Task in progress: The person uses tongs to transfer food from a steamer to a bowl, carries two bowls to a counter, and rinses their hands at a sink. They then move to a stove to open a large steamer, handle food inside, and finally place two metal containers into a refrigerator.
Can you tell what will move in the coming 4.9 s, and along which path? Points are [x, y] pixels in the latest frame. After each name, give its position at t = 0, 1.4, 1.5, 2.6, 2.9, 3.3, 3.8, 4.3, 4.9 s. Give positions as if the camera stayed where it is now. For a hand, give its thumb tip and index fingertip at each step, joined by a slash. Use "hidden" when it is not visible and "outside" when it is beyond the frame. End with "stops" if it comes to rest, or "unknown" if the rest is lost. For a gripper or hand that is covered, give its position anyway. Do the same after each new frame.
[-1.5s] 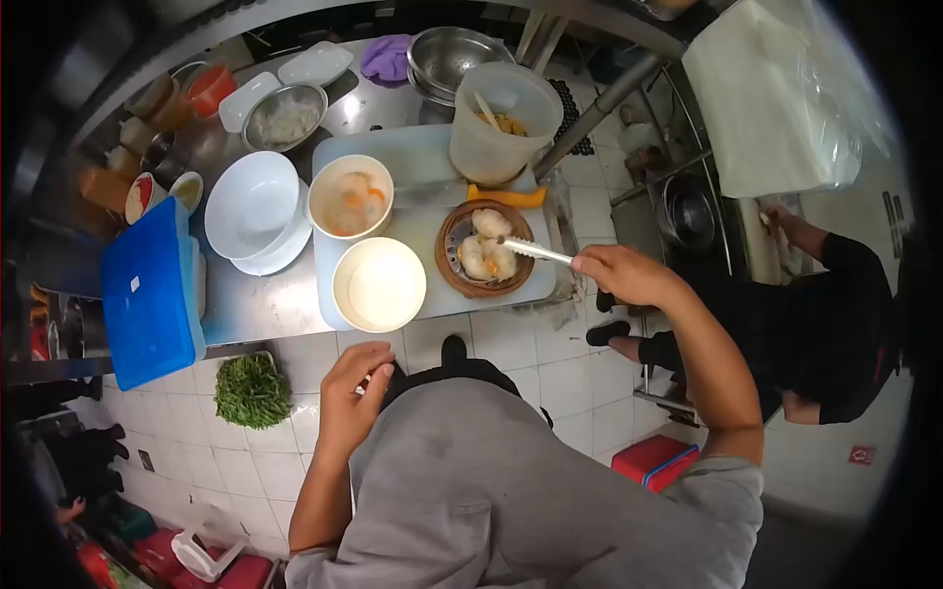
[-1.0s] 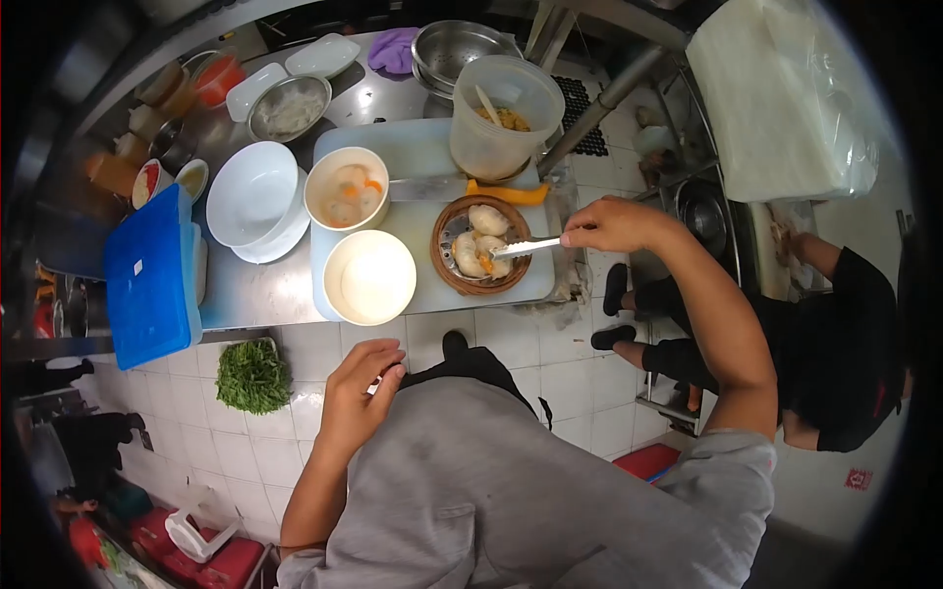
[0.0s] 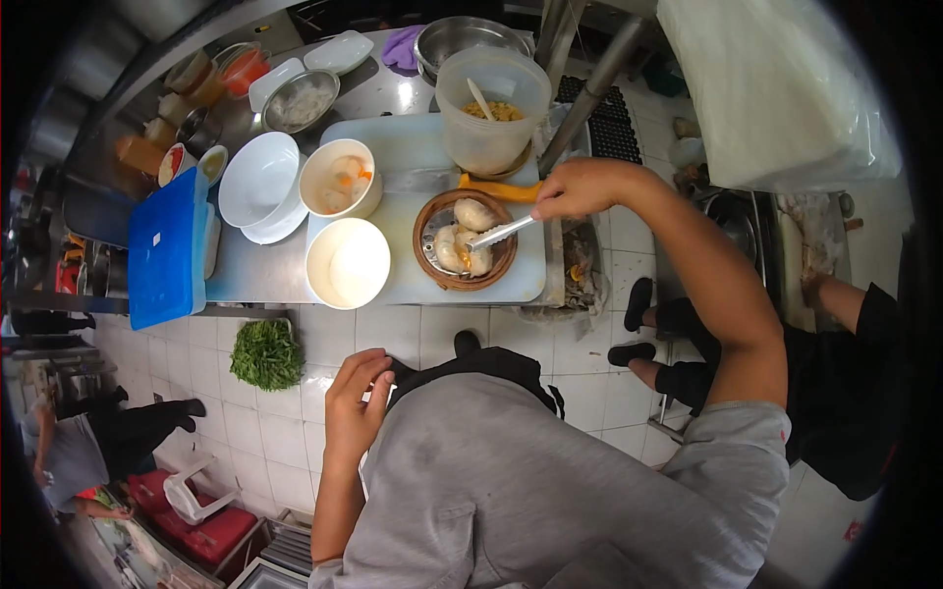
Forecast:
metal tongs: [505, 230] [497, 246] [496, 247] [504, 253] [492, 257] [492, 256] [521, 242] [390, 242] [398, 214]
dumpling with carrot slice: [476, 255] [457, 258] [456, 258] [463, 256] [455, 256] [455, 255] [479, 243] [359, 263] [377, 259]
right hand: [537, 216]/[553, 217] [529, 232]/[546, 234] [528, 233]/[545, 237] [543, 252]/[546, 263] [527, 262]/[531, 269] [522, 260]/[528, 271] [556, 247]/[559, 262] [423, 231]/[441, 239] [436, 212]/[481, 203]

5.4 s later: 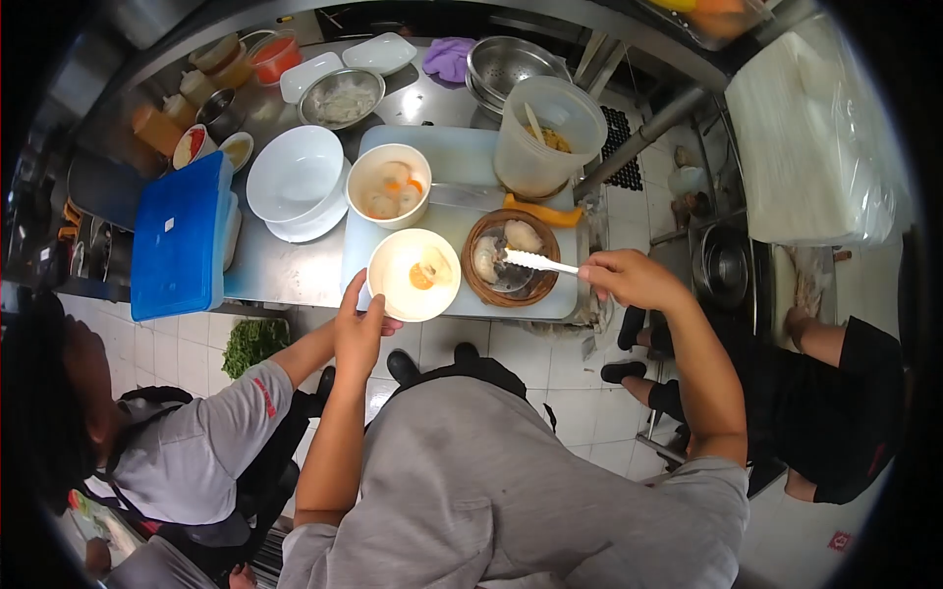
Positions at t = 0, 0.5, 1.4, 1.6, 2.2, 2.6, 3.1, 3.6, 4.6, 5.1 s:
metal tongs: [547, 264] [533, 254] [540, 243] [536, 243] [523, 247] [514, 257] [538, 244] [402, 257] [567, 283] [582, 281]
dumpling with carrot slice: [485, 259] [485, 259] [485, 259] [485, 259] [485, 259] [486, 268] [498, 253] [382, 278] stops
left hand: [379, 297]/[365, 274] [364, 317]/[359, 296] [362, 336]/[357, 317] [362, 338]/[357, 320] [364, 337]/[360, 316] [362, 336]/[358, 316] [357, 327]/[354, 309] [372, 311]/[361, 287] [484, 300]/[488, 288] [529, 319]/[537, 304]
right hand: [584, 274]/[591, 284] [563, 252]/[579, 272] [569, 235]/[582, 255] [565, 234]/[577, 251] [554, 239]/[564, 258] [546, 257]/[552, 267] [567, 245]/[567, 260] [426, 252]/[458, 262] [591, 290]/[581, 312] [606, 288]/[612, 322]

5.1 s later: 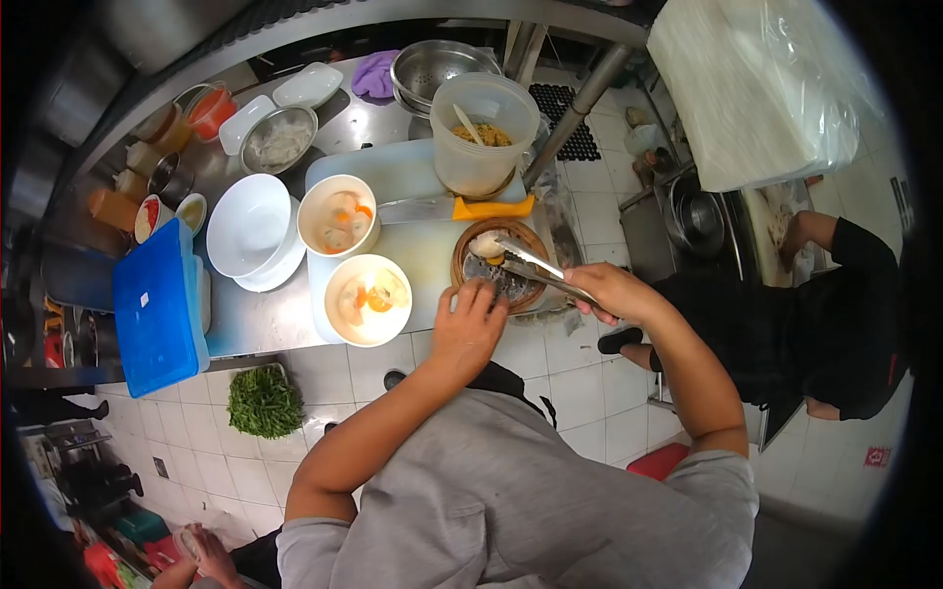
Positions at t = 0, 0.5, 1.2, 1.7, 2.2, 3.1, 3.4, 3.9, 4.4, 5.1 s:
metal tongs: [542, 269] [537, 266] [514, 261] [517, 264] [509, 260] [523, 257] [454, 298] [420, 306] [397, 299] [572, 241]
dumpling with carrot slice: [386, 292] [386, 292] [386, 292] [386, 292] [385, 290] [378, 294] [369, 296] [362, 314] stops
dumpling with carrot slice: [352, 300] [352, 300] [352, 300] [352, 300] [352, 301] [361, 323] [387, 328] [400, 322] [396, 325] [401, 317]
dumpling with carrot slice: [488, 246] [488, 246] [475, 245] [476, 245] [473, 247] [478, 237] [403, 288] [376, 298] [369, 298] [385, 295]
left hand: [498, 318]/[502, 302] [480, 312]/[483, 300] [494, 316]/[498, 302] [322, 307]/[311, 294] [334, 300]/[331, 291] [350, 333]/[335, 313] [366, 346]/[355, 336] [380, 340]/[350, 318] [386, 351]/[353, 324] [367, 339]/[345, 317]
right hand: [568, 272]/[582, 303] [562, 267]/[562, 294] [533, 273]/[528, 287] [539, 276]/[533, 287] [532, 273]/[527, 284] [552, 273]/[537, 280] [489, 312]/[478, 322] [453, 326]/[446, 335] [418, 312]/[439, 334] [558, 285]/[564, 274]

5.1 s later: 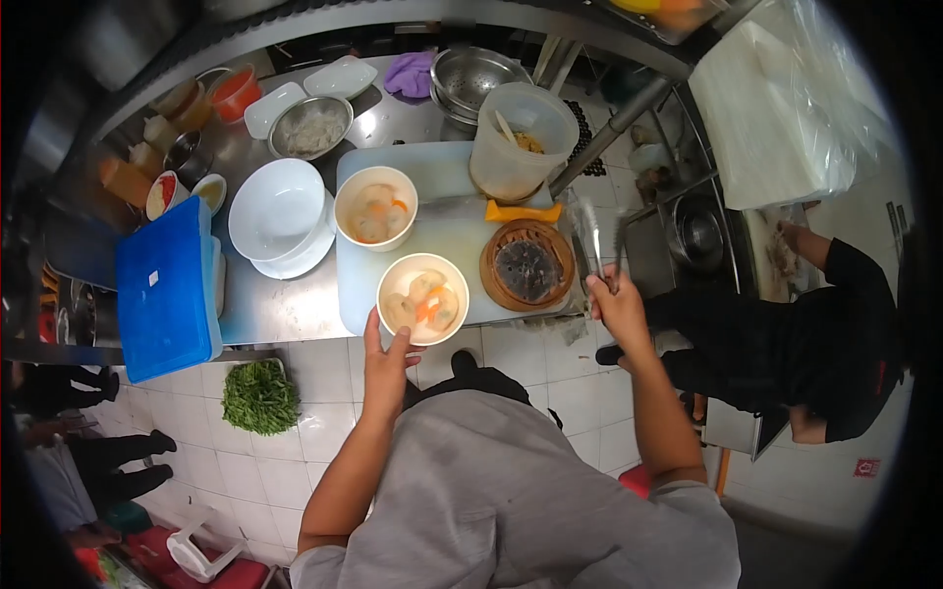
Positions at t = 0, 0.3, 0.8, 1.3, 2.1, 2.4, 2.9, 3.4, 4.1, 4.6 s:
metal tongs: [601, 247] [535, 304] [829, 283] hidden hidden [500, 170] hidden hidden hidden hidden
bamboo steamer basket: [526, 265] [527, 265] [671, 202] hidden hidden hidden hidden hidden hidden hidden
white paper bowl: [423, 299] [422, 298] [427, 301] [427, 301] [427, 301] [427, 301] [427, 301] [430, 295] [288, 556] [207, 555]
white paper bowl: [376, 208] [376, 208] [376, 208] [376, 208] [376, 208] [376, 208] [376, 208] [381, 225] [232, 536] [167, 536]
right hand: [586, 288]/[591, 278] [552, 322]/[552, 295] [771, 322]/[782, 273] unknown

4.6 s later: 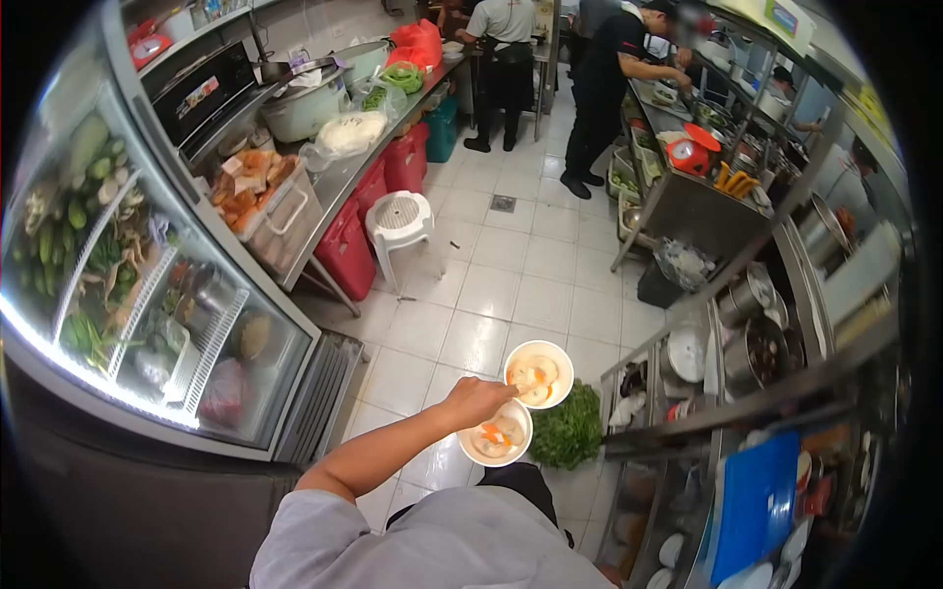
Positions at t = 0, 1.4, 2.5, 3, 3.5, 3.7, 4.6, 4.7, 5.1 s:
white paper bowl: [495, 431] [449, 105] [433, 60] [436, 65] [433, 62] [433, 62] [432, 63] [432, 63] hidden
white paper bowl: [538, 374] [481, 92] [421, 60] [420, 59] [420, 59] [420, 59] [420, 59] [420, 59] hidden
left hand: [503, 403]/[510, 394] [434, 102]/[434, 103] [427, 61]/[423, 63] [430, 68]/[427, 71] [445, 88]/[445, 94] [454, 114]/[455, 120] [463, 155]/[465, 163] [467, 166]/[469, 174] [555, 252]/[558, 257]
right hand: [586, 561]/[583, 566] [491, 91]/[493, 93] [428, 54]/[429, 60] [444, 56]/[444, 65] [440, 64]/[441, 68] [439, 64]/[441, 68] [460, 122]/[462, 126] [467, 136]/[468, 143] [427, 171]/[427, 176]

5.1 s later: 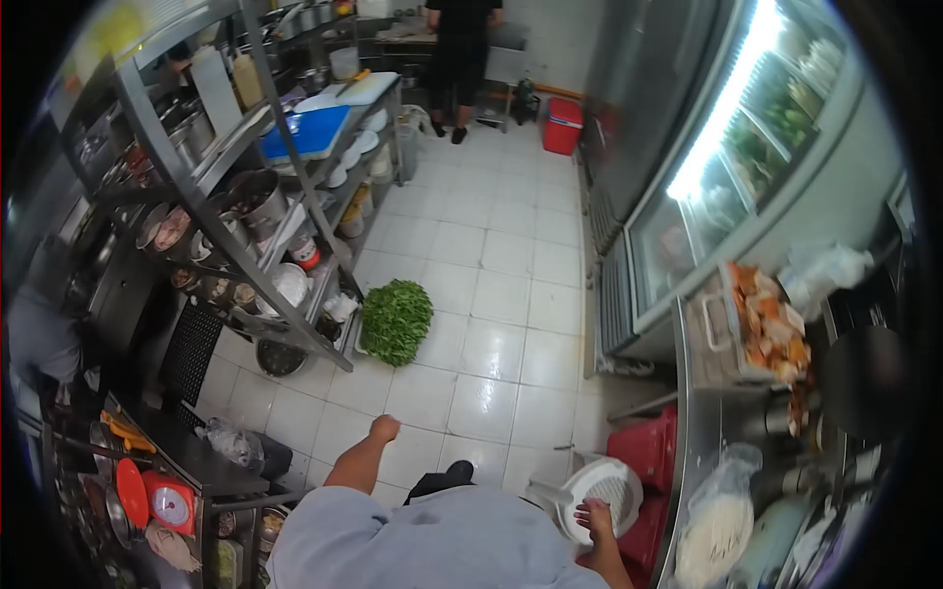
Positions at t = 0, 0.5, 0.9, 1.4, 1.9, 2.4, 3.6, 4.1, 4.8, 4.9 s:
steel bowl of white food: hidden hidden [287, 110] [287, 110] [287, 110] [287, 110] [300, 99] [307, 90] stops
white bowl and plate stack: hidden [319, 109] [319, 109] [319, 109] [319, 109] [319, 109] [312, 113] [297, 116] stops
left hand: [398, 429]/[394, 429] [396, 405]/[394, 413] [432, 412]/[432, 418] [382, 225]/[382, 230] [406, 233]/[404, 238] [398, 168]/[401, 174] [331, 120]/[329, 124] [321, 113]/[316, 121] [378, 116]/[378, 121] [387, 123]/[386, 128]
right hand: [584, 502]/[581, 502] [592, 418]/[587, 422] [551, 249]/[551, 254] [545, 236]/[547, 241] [499, 177]/[499, 181] [426, 116]/[427, 121] [307, 98]/[306, 98] [324, 87]/[323, 91] [369, 92]/[367, 97] [378, 97]/[375, 101]

